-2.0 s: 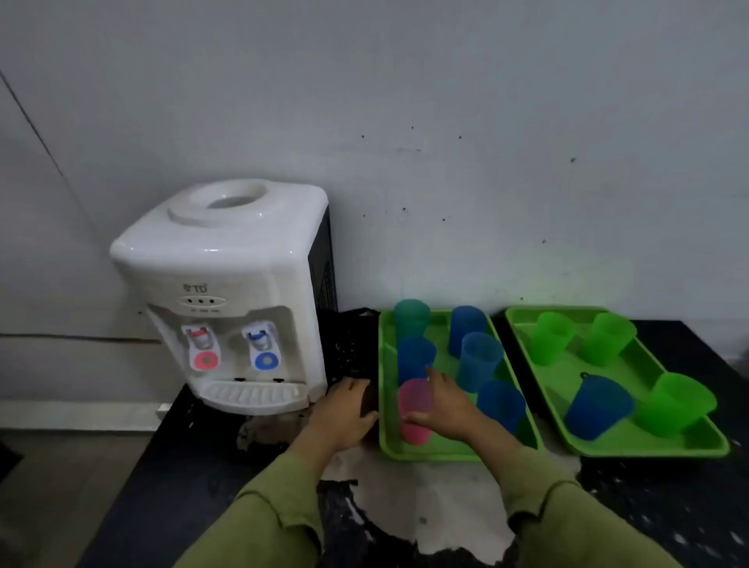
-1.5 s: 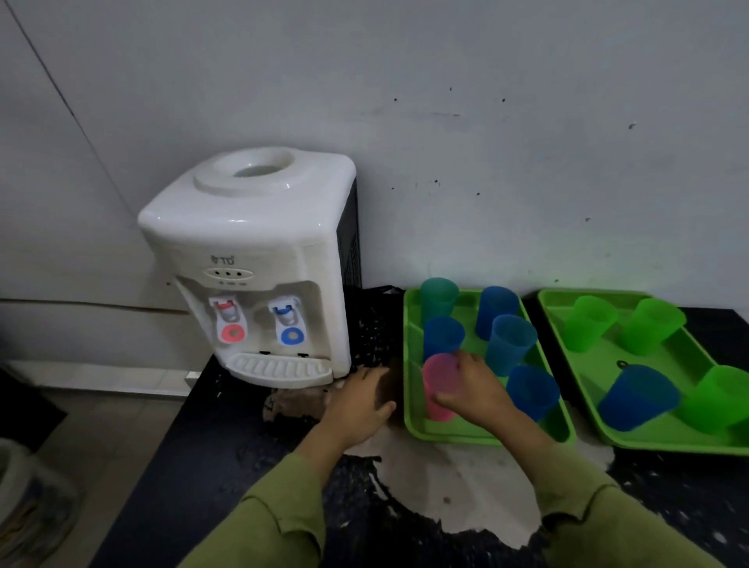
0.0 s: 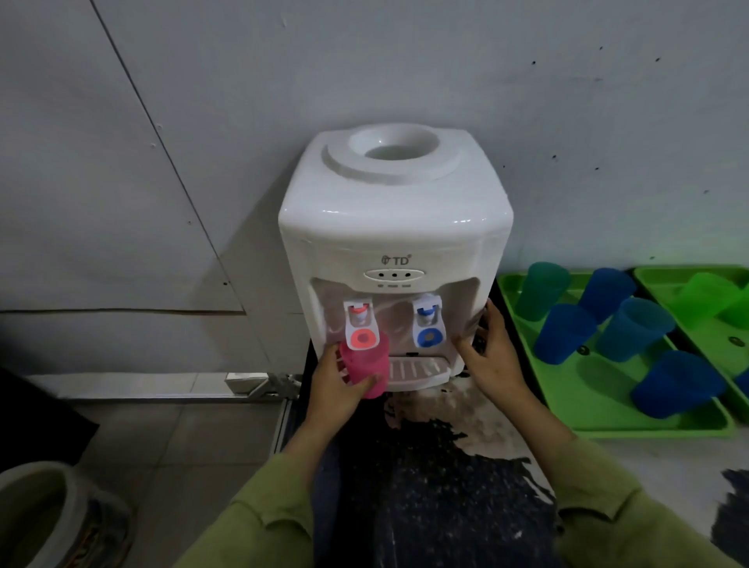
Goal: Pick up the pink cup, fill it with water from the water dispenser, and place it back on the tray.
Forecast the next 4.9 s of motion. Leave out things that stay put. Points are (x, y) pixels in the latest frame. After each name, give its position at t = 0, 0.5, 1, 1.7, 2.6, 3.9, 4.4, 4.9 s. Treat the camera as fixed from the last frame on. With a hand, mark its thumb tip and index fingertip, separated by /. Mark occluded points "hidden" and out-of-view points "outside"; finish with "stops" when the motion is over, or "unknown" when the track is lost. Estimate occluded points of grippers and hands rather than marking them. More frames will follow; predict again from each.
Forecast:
pink plastic cup: (366, 368) (367, 359) (365, 366) (366, 355) (365, 355) (358, 360) (370, 372) (456, 384)
red and white tap lever: (363, 334) (363, 334) (362, 338) (369, 326) (370, 318) (365, 338) stops
left hand: (380, 379)/(355, 345) (379, 377)/(354, 336) (371, 375)/(354, 340) (373, 378)/(350, 337) (377, 378)/(351, 334) (366, 379)/(347, 341) (384, 395)/(357, 360) (484, 409)/(452, 375)
right hand: (449, 333)/(472, 296) (397, 367)/(399, 363) (374, 335)/(377, 342) (388, 319)/(388, 336) (390, 308)/(387, 325) (383, 334)/(380, 347) (433, 364)/(434, 372) (594, 426)/(598, 407)

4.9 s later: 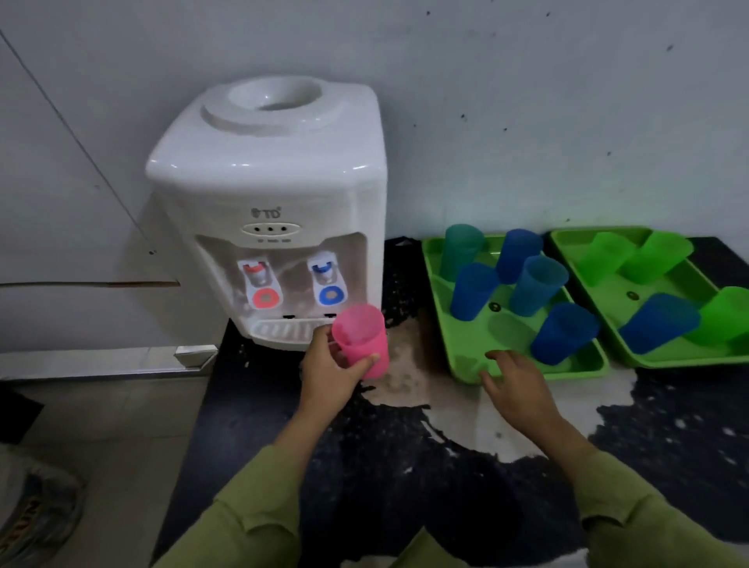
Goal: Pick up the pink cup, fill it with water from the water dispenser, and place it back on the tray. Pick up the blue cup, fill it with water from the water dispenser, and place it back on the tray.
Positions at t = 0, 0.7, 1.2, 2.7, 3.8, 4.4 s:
pink plastic cup: (362, 340) (495, 331) (508, 336) (484, 343) stops
dark blue plastic cup: (564, 333) (564, 333) (564, 333) (414, 335) (340, 316) (344, 316)
left hand: (376, 360)/(348, 330) (501, 353)/(469, 314) (523, 357)/(475, 310) (436, 340)/(401, 297) (349, 325)/(324, 287) (315, 293)/(313, 296)
right hand: (483, 372)/(491, 356) (545, 401)/(534, 370) (591, 403)/(587, 375) (461, 311)/(464, 293) (363, 329)/(373, 301) (324, 332)/(348, 299)

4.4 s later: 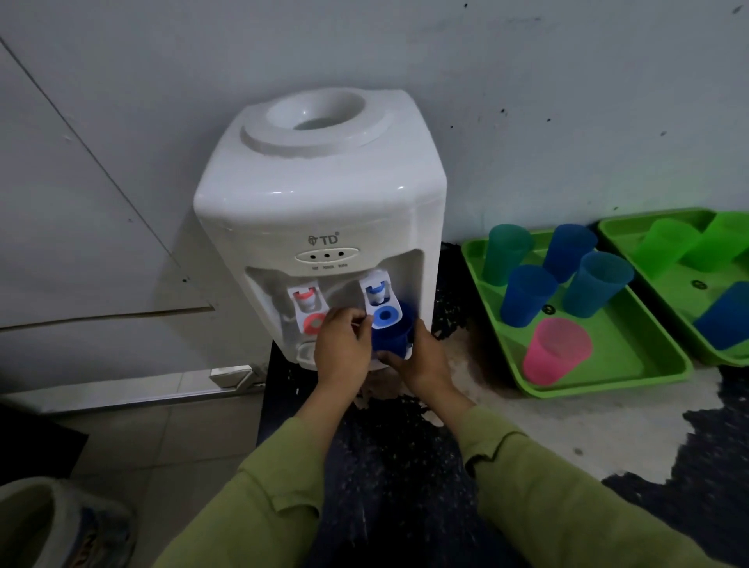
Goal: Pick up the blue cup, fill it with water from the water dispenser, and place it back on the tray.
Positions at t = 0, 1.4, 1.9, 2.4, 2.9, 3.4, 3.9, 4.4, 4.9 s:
dark blue plastic cup: (394, 334) (390, 330) (390, 330) (392, 335) (396, 336) (403, 343) (490, 382) (644, 401) (647, 333)
left hand: (368, 315)/(365, 317) (318, 306)/(260, 288) (327, 304)/(289, 296) (373, 301)/(368, 325) (370, 312)/(364, 320) (358, 344)/(357, 336) (445, 384)/(440, 372) (552, 389)/(526, 366) (551, 388)/(525, 364)
right hand: (378, 354)/(398, 316) (380, 354)/(401, 320) (379, 354)/(400, 321) (379, 354)/(401, 319) (378, 355)/(398, 319) (393, 369)/(413, 341) (482, 415)/(497, 376) (640, 436)/(658, 395) (640, 360)/(656, 330)

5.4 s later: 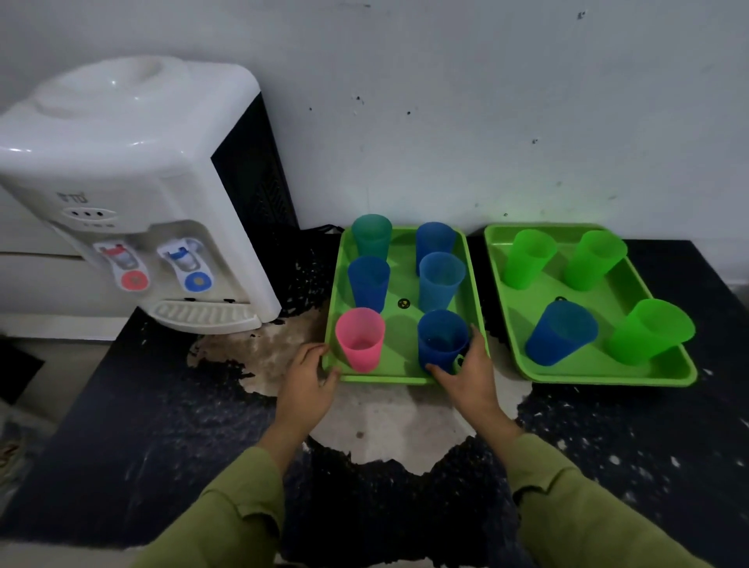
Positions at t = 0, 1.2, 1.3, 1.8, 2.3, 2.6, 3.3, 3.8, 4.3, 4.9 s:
dark blue plastic cup: (369, 282) (349, 261) (338, 260) (237, 325) (194, 330) (217, 310) (204, 301) (205, 303) (219, 296) (219, 296)
blue and white tap lever: (195, 278) (195, 278) (195, 278) (195, 278) (195, 278) (195, 278) (195, 278) (207, 284) (195, 266) (213, 265)
left hand: (337, 366)/(329, 345) (360, 266)/(334, 233) (347, 266)/(320, 231) (237, 334)/(225, 288) (178, 333)/(172, 294) (163, 290)/(164, 274) (186, 321)/(173, 291) (207, 310)/(197, 278) (215, 312)/(203, 277) (215, 312)/(204, 274)
right hand: (427, 367)/(466, 326) (430, 395)/(459, 360) (422, 403)/(453, 366) (257, 407)/(286, 372) (171, 357)/(208, 316) (187, 324)/(220, 297) (214, 318)/(227, 292) (206, 285)/(214, 287) (183, 258)/(183, 273) (200, 226)/(229, 216)

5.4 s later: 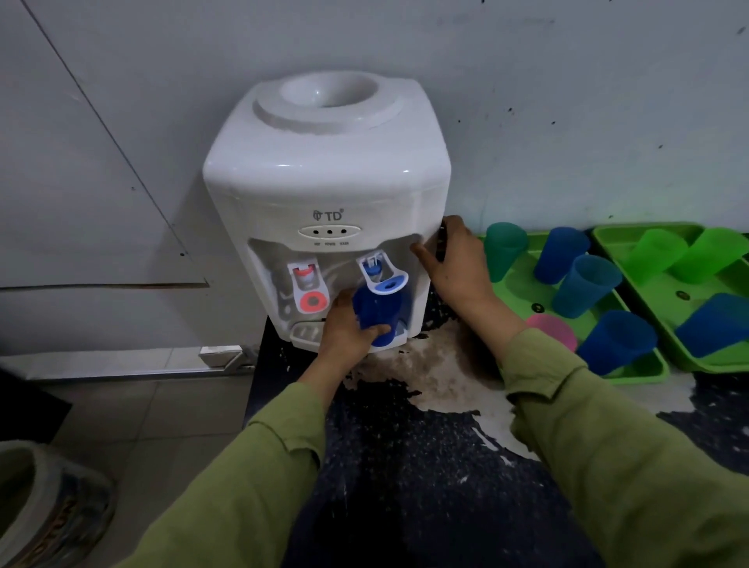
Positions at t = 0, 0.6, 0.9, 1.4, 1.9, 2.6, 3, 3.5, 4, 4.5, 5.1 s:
dark blue plastic cup: (380, 312) (380, 310) (380, 314) (378, 319) (394, 329) (503, 277) (512, 286) (512, 292) (517, 296) stops
light blue plastic cup: (585, 286) (585, 286) (585, 286) (585, 286) (585, 286) (585, 286) (595, 281) (586, 282) (602, 256) (482, 304) (340, 342)
blue and white tap lever: (389, 280) (389, 280) (388, 289) (377, 295) stops
left hand: (389, 329)/(364, 291) (389, 329)/(364, 294) (390, 330)/(362, 294) (382, 327)/(367, 302) (415, 337)/(381, 316) (534, 285)/(496, 263) (538, 297)/(518, 275) (541, 305)/(509, 279) (519, 292)/(489, 274) (397, 351)/(383, 335) (273, 297)/(244, 275)
right hand: (413, 241)/(435, 230) (408, 243)/(425, 258) (399, 275)/(409, 286) (393, 290)/(399, 299) (456, 296)/(459, 290) (587, 274)/(590, 257) (594, 282)/(610, 245) (588, 291)/(604, 251) (596, 266)/(623, 220) (472, 318)/(501, 269) (325, 358)/(352, 308)

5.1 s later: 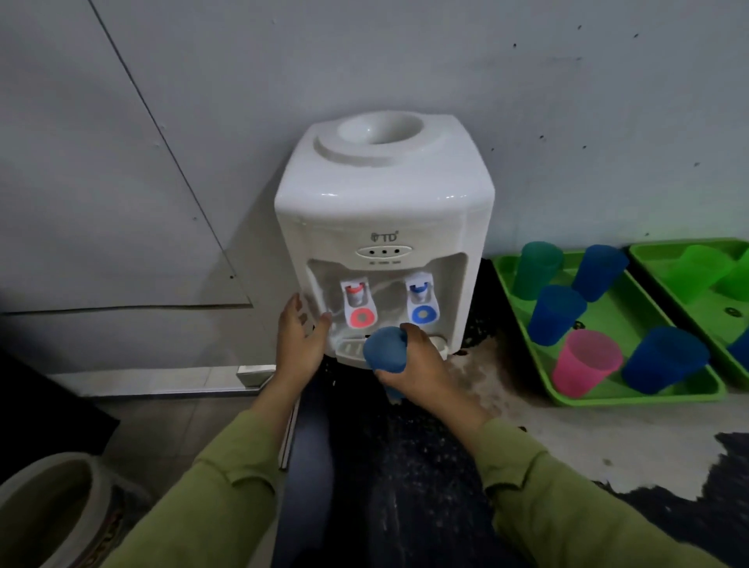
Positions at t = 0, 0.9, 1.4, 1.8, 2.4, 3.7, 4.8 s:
light blue plastic cup: (386, 356) (368, 333) (370, 334) (368, 330) (369, 330) (369, 332) (372, 352)
red and white tap lever: (362, 313) (362, 313) (362, 318) (351, 300) (352, 300) (356, 304) (363, 315)
left hand: (326, 313)/(298, 294) (333, 317)/(330, 311) (344, 320)/(344, 329) (326, 301)/(331, 317) (323, 282)/(310, 273) (336, 298)/(340, 311) (351, 313)/(347, 325)
right hand: (375, 370)/(398, 324) (350, 342)/(377, 305) (354, 347)/(378, 311) (354, 346)/(380, 309) (357, 345)/(383, 310) (354, 343)/(381, 310) (358, 364)/(383, 331)

